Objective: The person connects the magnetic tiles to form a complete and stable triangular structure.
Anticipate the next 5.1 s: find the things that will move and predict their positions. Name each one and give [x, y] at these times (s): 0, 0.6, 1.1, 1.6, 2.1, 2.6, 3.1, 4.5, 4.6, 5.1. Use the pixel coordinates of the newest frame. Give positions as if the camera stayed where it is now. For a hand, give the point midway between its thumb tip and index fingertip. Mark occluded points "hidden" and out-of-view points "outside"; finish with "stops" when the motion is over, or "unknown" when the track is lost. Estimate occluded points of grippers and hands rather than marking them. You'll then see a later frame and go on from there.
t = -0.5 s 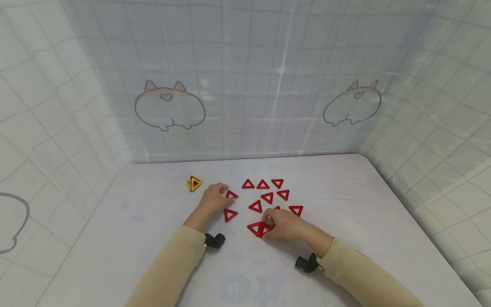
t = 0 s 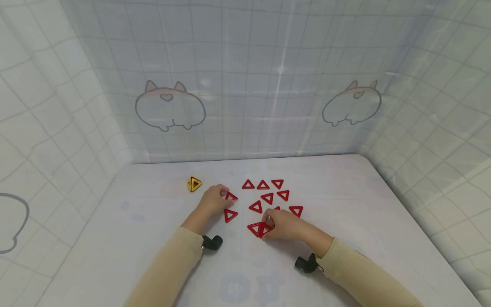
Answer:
red and yellow triangular tile: [230, 197] [236, 215] [242, 229] [245, 231] [248, 230] [248, 227] [249, 224] stops
left hand: [224, 198] [230, 217] [237, 234] [240, 236] [240, 234] [241, 233] [242, 227] [248, 225] stops
right hand: [257, 234] [257, 234] [257, 234] [257, 233] [256, 233] [256, 232] [254, 229] [253, 226] [254, 223] [268, 193]

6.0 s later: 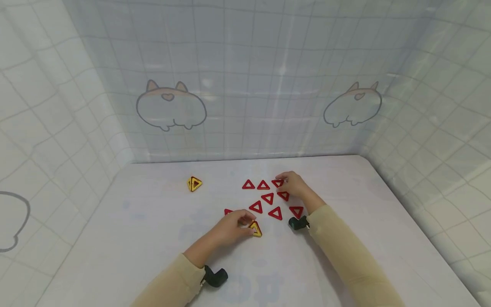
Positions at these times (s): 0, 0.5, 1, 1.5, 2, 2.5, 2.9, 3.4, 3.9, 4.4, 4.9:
red and yellow triangular tile: [278, 182] [279, 183] [281, 185] [280, 200] [275, 215] [270, 224] [267, 227] [265, 229] [263, 228] [259, 227] [257, 229]
right hand: [270, 185] [271, 185] [273, 188] [271, 203] [266, 219] [259, 230] [256, 232] [254, 234] [254, 233] [252, 231] [250, 232]

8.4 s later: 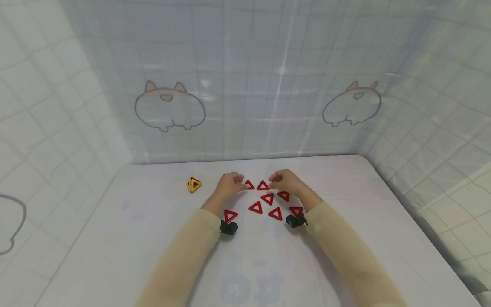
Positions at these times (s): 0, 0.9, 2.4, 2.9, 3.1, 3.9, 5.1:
red and yellow triangular tile: [249, 185] [249, 186] [249, 219] [247, 228] stops
red and yellow triangular tile: [262, 186] [263, 185] [264, 217] [262, 225] [261, 226] stops
left hand: [239, 183] [245, 187] [246, 222] [246, 233] stops
right hand: [263, 184] [255, 186] [257, 219] [252, 228] [252, 229] [252, 231] [278, 196]

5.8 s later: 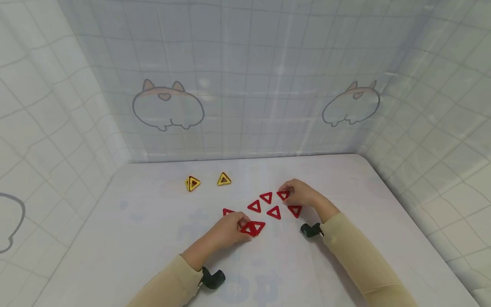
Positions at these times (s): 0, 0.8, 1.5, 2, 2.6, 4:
red and yellow triangular tile: [283, 194] [283, 204] [274, 225] [265, 226] [265, 228] [261, 225]
right hand: [275, 198] [272, 207] [263, 230] [256, 232] [259, 233] [256, 227]

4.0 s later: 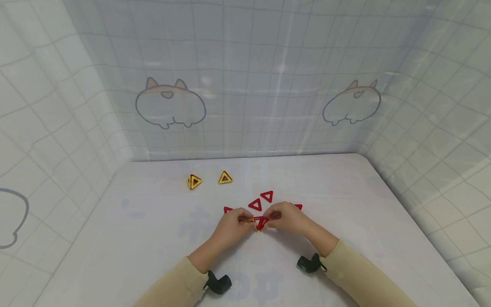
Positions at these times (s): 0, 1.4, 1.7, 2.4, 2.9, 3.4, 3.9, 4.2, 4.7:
red and yellow triangular tile: [298, 207] [298, 207] [297, 207] [295, 207] [295, 208] [283, 217] [273, 221] [270, 222] [264, 224]
right hand: [258, 225] [256, 223] [266, 214] [286, 212] [286, 214] [272, 222] [262, 226] [259, 228] [257, 229]

